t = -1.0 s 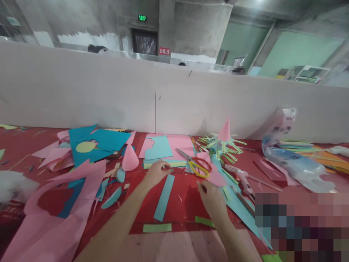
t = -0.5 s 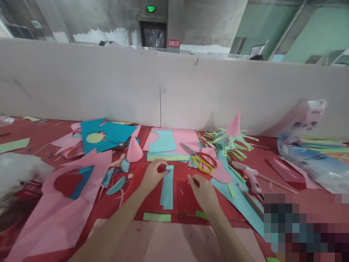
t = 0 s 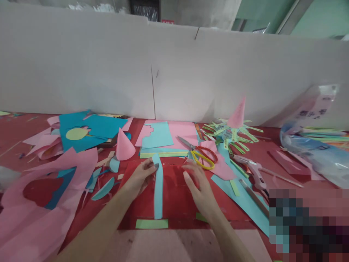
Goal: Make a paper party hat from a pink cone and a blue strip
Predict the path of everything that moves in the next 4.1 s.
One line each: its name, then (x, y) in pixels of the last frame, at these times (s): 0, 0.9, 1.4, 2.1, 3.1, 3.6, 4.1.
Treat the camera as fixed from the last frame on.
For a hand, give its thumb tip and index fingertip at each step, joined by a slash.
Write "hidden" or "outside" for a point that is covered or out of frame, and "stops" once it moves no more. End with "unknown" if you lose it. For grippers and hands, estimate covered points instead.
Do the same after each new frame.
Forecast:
long light blue paper strip: (159, 188) (167, 184) (173, 168) (168, 167) (177, 178) (184, 178) (183, 176)
pinkish-brown pen: (254, 198) hidden hidden (176, 161) (182, 158) (189, 162) (196, 160)
left hand: (159, 165)/(159, 163) (161, 165)/(159, 166) (160, 163)/(156, 161) (165, 169)/(172, 167) (165, 175)/(175, 170) (172, 182)/(178, 174) (173, 179)/(171, 177)
right hand: (188, 175)/(183, 172) (242, 179)/(245, 178) unknown

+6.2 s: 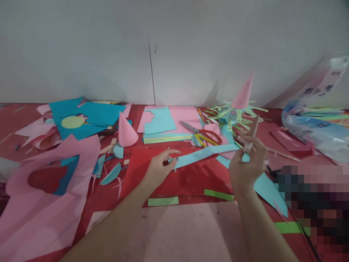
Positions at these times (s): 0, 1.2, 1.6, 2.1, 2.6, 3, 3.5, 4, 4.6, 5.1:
long light blue paper strip: (206, 153) (201, 162) (201, 162) (203, 163) (204, 163) (200, 164) (204, 162) stops
pinkish-brown pen: hidden (210, 142) (210, 144) (220, 150) (220, 151) (217, 150) (229, 151) (223, 152) (221, 152) (228, 153)
left hand: (176, 159)/(179, 153) (174, 165)/(182, 164) (204, 194)/(197, 169) (201, 191)/(196, 168) (201, 192)/(195, 169) (201, 193)/(196, 169) (201, 193)/(196, 170) (200, 192)/(195, 169) stops

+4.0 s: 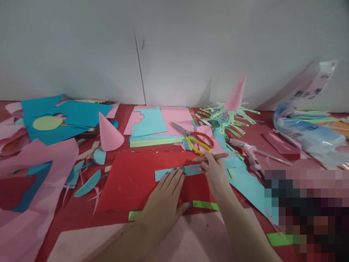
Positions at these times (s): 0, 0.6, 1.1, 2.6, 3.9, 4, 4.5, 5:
pinkish-brown pen: (214, 157) (212, 158) (218, 159) (205, 162) (216, 167) (213, 167) (186, 160) (181, 167)
left hand: (189, 202)/(185, 176) (189, 203)/(185, 176) (187, 202)/(186, 176) (187, 203)/(187, 175) (177, 206)/(174, 181) (179, 206)/(173, 182) (179, 206)/(170, 186) (176, 208)/(169, 190)
right hand: (203, 150)/(202, 157) (202, 149)/(195, 160) (206, 150)/(200, 157) (198, 155)/(196, 149) (203, 151)/(195, 154) (197, 151)/(193, 158) (167, 153)/(169, 165) (160, 159)/(167, 171)

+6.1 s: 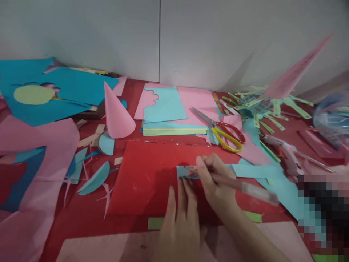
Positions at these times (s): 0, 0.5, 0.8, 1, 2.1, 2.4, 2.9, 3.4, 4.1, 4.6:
pinkish-brown pen: (230, 183) (216, 171) (216, 172) (216, 172) (215, 171) (214, 173) (214, 173) (216, 171) (226, 167) (225, 168)
right hand: (195, 159)/(201, 175) (188, 159)/(196, 174) (188, 160)/(197, 174) (189, 159)/(197, 173) (185, 159)/(195, 175) (184, 160)/(193, 175) (186, 160)/(196, 176) (189, 159)/(199, 174) (198, 152)/(199, 168) (196, 155)/(205, 170)

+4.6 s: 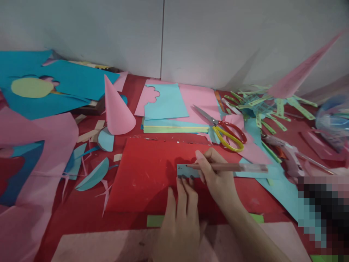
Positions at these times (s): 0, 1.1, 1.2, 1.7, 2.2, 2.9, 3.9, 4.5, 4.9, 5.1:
pinkish-brown pen: (226, 167) (221, 173) (221, 173) (221, 172) (222, 172) (227, 168) (218, 173) (224, 171) stops
left hand: (203, 212)/(192, 183) (203, 211)/(193, 183) (202, 212)/(193, 183) (203, 212)/(193, 183) (202, 211)/(193, 183) (201, 211)/(193, 186) (198, 212)/(194, 190) stops
right hand: (198, 153)/(206, 169) (191, 159)/(198, 174) (191, 159)/(198, 174) (191, 158)/(199, 173) (192, 159)/(201, 174) (198, 156)/(206, 172) (188, 161)/(197, 177) (195, 159)/(202, 175) stops

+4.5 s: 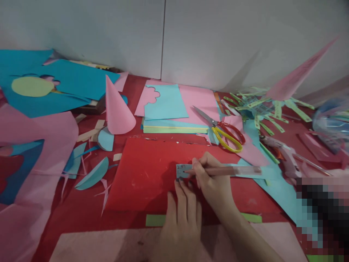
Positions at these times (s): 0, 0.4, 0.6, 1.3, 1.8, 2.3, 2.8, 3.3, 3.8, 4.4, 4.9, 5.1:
long light blue paper strip: (232, 172) (232, 172) (232, 172) (232, 172) (232, 172) (232, 172) (249, 177) (238, 169) stops
pinkish-brown pen: (222, 171) (220, 173) (222, 171) (222, 172) (225, 169) (229, 165) (235, 169) (235, 167) (230, 175) (230, 177) (233, 175) (234, 175)
left hand: (196, 210)/(192, 190) (196, 210)/(192, 191) (196, 210)/(191, 189) (196, 210)/(191, 190) (196, 209)/(191, 188) (198, 210)/(194, 185) (201, 211)/(198, 185) (203, 209)/(194, 186) stops
right hand: (194, 159)/(201, 175) (192, 159)/(199, 175) (193, 158)/(200, 175) (195, 158)/(201, 174) (197, 158)/(204, 174) (205, 154)/(214, 170) (210, 155)/(217, 171) (209, 155)/(214, 171) (200, 162)/(207, 175) (200, 161)/(207, 175) (204, 159)/(210, 174) (203, 160)/(210, 174)

